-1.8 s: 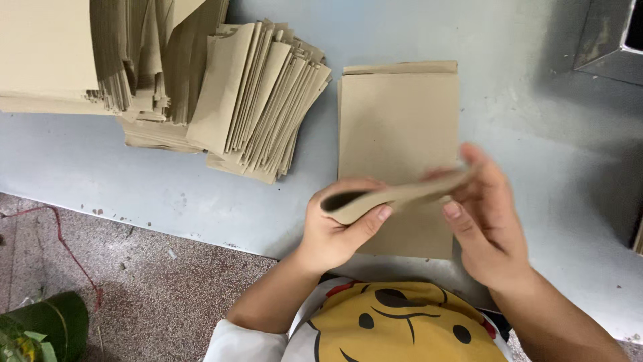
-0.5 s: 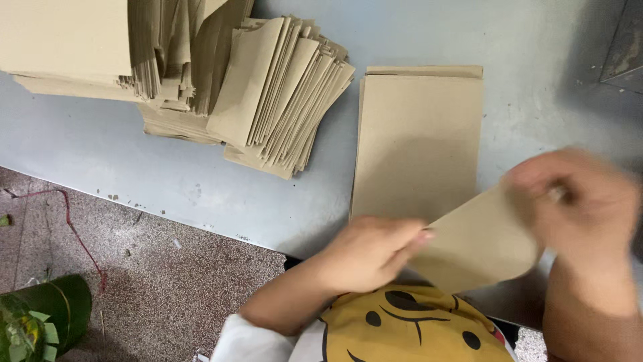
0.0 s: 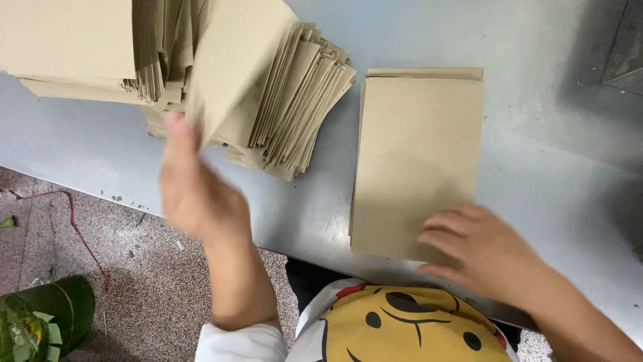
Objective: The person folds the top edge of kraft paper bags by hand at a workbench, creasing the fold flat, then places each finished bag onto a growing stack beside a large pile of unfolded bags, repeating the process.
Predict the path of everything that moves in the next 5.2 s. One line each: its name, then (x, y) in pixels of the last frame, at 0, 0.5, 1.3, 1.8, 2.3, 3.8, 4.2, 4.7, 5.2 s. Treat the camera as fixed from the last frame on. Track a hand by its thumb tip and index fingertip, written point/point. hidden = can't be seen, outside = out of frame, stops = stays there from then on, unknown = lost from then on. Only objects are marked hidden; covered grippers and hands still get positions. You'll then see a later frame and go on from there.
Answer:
kraft paper bag: (236, 55) (244, 82) (244, 82) (244, 82) (244, 82) hidden hidden hidden hidden
kraft paper bag: (417, 168) (417, 168) (417, 167) (417, 166) (437, 194) hidden (435, 242) (187, 62) (247, 80)
left hand: (197, 145)/(185, 118) (336, 185)/(317, 151) (380, 260)/(378, 247) (349, 219)/(366, 207) (400, 215)/(396, 187) (379, 251)/(376, 236) (351, 237)/(362, 230) (196, 169)/(186, 144) (290, 138)/(249, 96)
right hand: (421, 271)/(424, 238) (421, 262)/(414, 243) (418, 270)/(415, 239) (408, 270)/(406, 229) (462, 204)/(488, 164) (392, 259)/(385, 247) (455, 217)/(461, 209) (418, 262)/(418, 230) (418, 268)/(411, 235)

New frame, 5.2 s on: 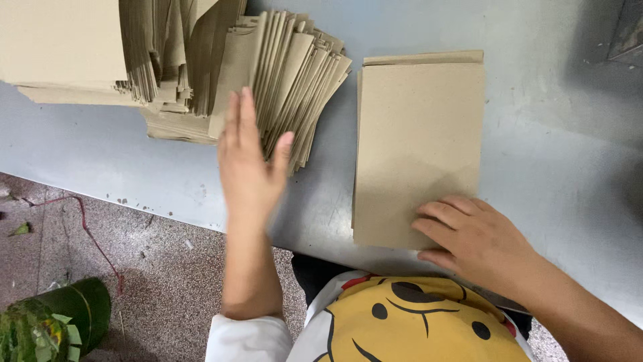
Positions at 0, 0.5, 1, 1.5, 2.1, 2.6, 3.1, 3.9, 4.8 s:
kraft paper bag: (418, 156) (418, 152) (440, 171) (422, 181) (469, 218) (156, 44) (241, 70) stops
kraft paper bag: hidden hidden (417, 155) (417, 155) (417, 155) (417, 155) (417, 155) (418, 184) (405, 204)
left hand: (289, 133)/(245, 93) (386, 234)/(393, 226) (401, 205)/(389, 175) (391, 201)/(386, 167) (412, 238)/(400, 241) (183, 149)/(159, 135) (284, 130)/(262, 102) (396, 204)/(384, 166) (404, 216)/(383, 194)
right hand: (424, 258)/(416, 225) (429, 246)/(422, 231) (469, 193)/(491, 153) (451, 179)/(441, 159) (503, 161)/(509, 169) (417, 261)/(419, 229) (420, 248)/(421, 237) (447, 218)/(444, 195) (450, 197)/(438, 188)

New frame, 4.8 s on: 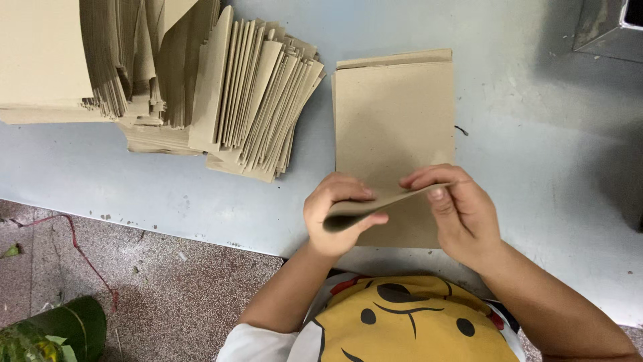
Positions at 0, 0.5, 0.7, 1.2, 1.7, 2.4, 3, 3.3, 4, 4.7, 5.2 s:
kraft paper bag: (387, 203) (422, 250) (445, 213) (176, 53) (211, 88) (211, 88) (211, 88) (211, 88) (211, 88) hidden hidden
kraft paper bag: (395, 151) (395, 151) (395, 151) (395, 151) (395, 151) (396, 151) (399, 175) (421, 184) (421, 233) (183, 129) (218, 86)
left hand: (388, 216)/(365, 195) (430, 242)/(424, 235) (399, 238)/(394, 234) (186, 118)/(179, 96) (311, 164)/(292, 134) (387, 227)/(382, 220) (388, 188)/(388, 177) (404, 203)/(412, 175) (428, 234)/(421, 214) (149, 197)/(128, 183) (259, 131)/(229, 96)
right hand: (432, 194)/(420, 186) (415, 220)/(430, 212) (488, 159)/(489, 165) (400, 261)/(395, 228) (410, 250)/(405, 232) (416, 237)/(407, 222) (455, 184)/(461, 177) (453, 183)/(451, 152) (445, 202)/(442, 194) (443, 223)/(442, 196) (418, 247)/(410, 220)

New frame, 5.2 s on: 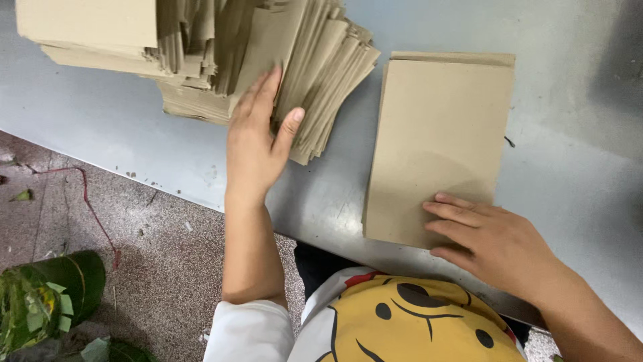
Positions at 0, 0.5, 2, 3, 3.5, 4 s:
kraft paper bag: (439, 155) (436, 155) (437, 193) (473, 222) (256, 44) (259, 60)
left hand: (297, 112)/(273, 72) (391, 256)/(391, 237) (415, 200)/(408, 181) (388, 225)/(414, 197) (278, 87)/(269, 57) (348, 133)/(322, 93)
right hand: (435, 253)/(431, 226) (435, 252)/(427, 228) (465, 188)/(463, 167) (562, 206)/(553, 200) (427, 259)/(424, 226) (434, 260)/(429, 230)

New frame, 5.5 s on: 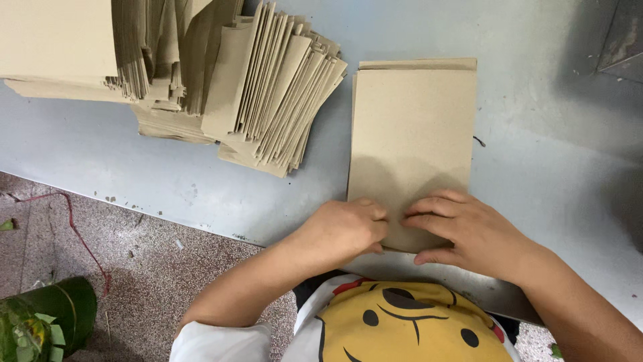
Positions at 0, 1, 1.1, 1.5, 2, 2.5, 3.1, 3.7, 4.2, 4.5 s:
kraft paper bag: (412, 159) (436, 199) (435, 192) (428, 194) (418, 209) (456, 258) (331, 104) (229, 75) stops
kraft paper bag: hidden (411, 155) (411, 155) (411, 155) (411, 155) (411, 155) (411, 155) (411, 155) (412, 142) (411, 158)
left hand: (376, 252)/(376, 236) (403, 220)/(412, 183) (406, 210)/(420, 179) (392, 203)/(376, 186) (381, 201)/(387, 193) (407, 263)/(389, 261) (248, 192)/(241, 166) (304, 147)/(289, 123) (387, 209)/(376, 179) (378, 243)/(375, 227)
right hand: (417, 265)/(404, 222) (451, 203)/(474, 152) (444, 196)/(461, 160) (451, 201)/(450, 191) (452, 193)/(457, 167) (489, 195)/(496, 198) (460, 194)/(470, 176) (418, 253)/(415, 231) (433, 222)/(425, 206) (414, 256)/(411, 218)

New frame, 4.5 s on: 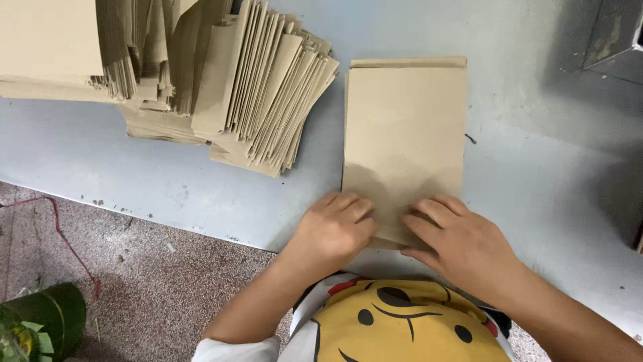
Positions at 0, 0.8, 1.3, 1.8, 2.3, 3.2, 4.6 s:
kraft paper bag: (404, 156) (405, 150) (421, 201) (428, 204) (439, 213) (136, 50) (219, 73)
kraft paper bag: hidden hidden (406, 152) (406, 152) (406, 152) (406, 152) (417, 193)
left hand: (372, 241)/(369, 225) (370, 206)/(343, 154) (395, 218)/(405, 187) (401, 217)/(404, 188) (395, 208)/(400, 192) (167, 134)/(157, 107) (395, 211)/(403, 171)
right hand: (408, 253)/(405, 215) (419, 232)/(414, 216) (430, 209)/(444, 161) (445, 202)/(445, 176) (451, 195)/(474, 168) (404, 257)/(398, 209) (450, 192)/(442, 176)

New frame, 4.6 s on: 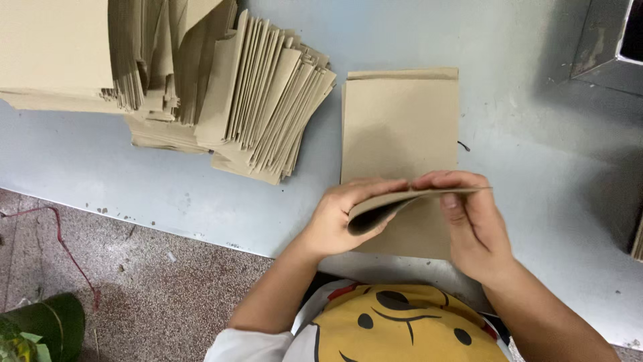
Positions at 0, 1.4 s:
kraft paper bag: (414, 200) (155, 87)
left hand: (393, 219)/(400, 179) (154, 167)/(136, 145)
right hand: (447, 199)/(439, 184) (412, 255)/(420, 237)

